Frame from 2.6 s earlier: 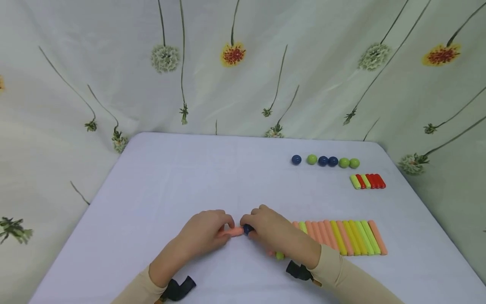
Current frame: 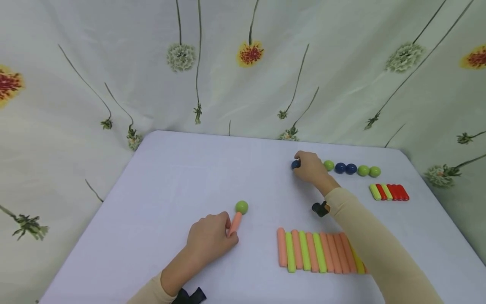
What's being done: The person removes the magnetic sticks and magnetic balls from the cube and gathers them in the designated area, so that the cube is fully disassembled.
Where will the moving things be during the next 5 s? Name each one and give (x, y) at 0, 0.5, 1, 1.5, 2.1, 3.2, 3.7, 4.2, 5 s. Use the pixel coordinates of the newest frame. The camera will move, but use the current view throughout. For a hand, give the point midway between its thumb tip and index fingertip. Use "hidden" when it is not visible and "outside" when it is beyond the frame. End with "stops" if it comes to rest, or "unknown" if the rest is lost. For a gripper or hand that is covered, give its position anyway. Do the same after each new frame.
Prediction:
green magnetic ball: (241, 207) (244, 207) (248, 212) (259, 236) (257, 251) (279, 171) (277, 163) stops
long pink magnetic stick: (234, 226) (234, 226) (235, 229) (238, 240) (234, 236) (234, 236) (234, 236) (234, 236) (245, 238)
left hand: (220, 232) (220, 230) (221, 233) (223, 241) (221, 235) (222, 237) (222, 237) (222, 237) (236, 240)
right hand: (286, 163) (288, 163) (293, 165) (261, 220) (245, 250) (266, 172) (267, 163) (268, 164) (277, 164)

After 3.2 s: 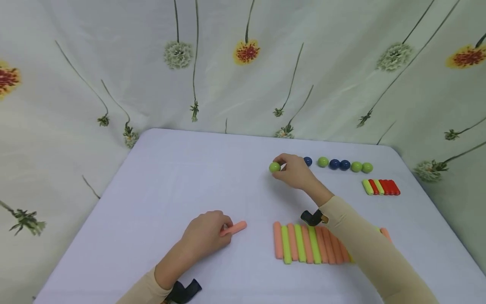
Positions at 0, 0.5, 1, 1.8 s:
long pink magnetic stick: (232, 231) (231, 231) (231, 231) (242, 233)
left hand: (220, 232) (220, 232) (219, 232) (233, 235)
right hand: (263, 169) (263, 160) (264, 161) (273, 161)

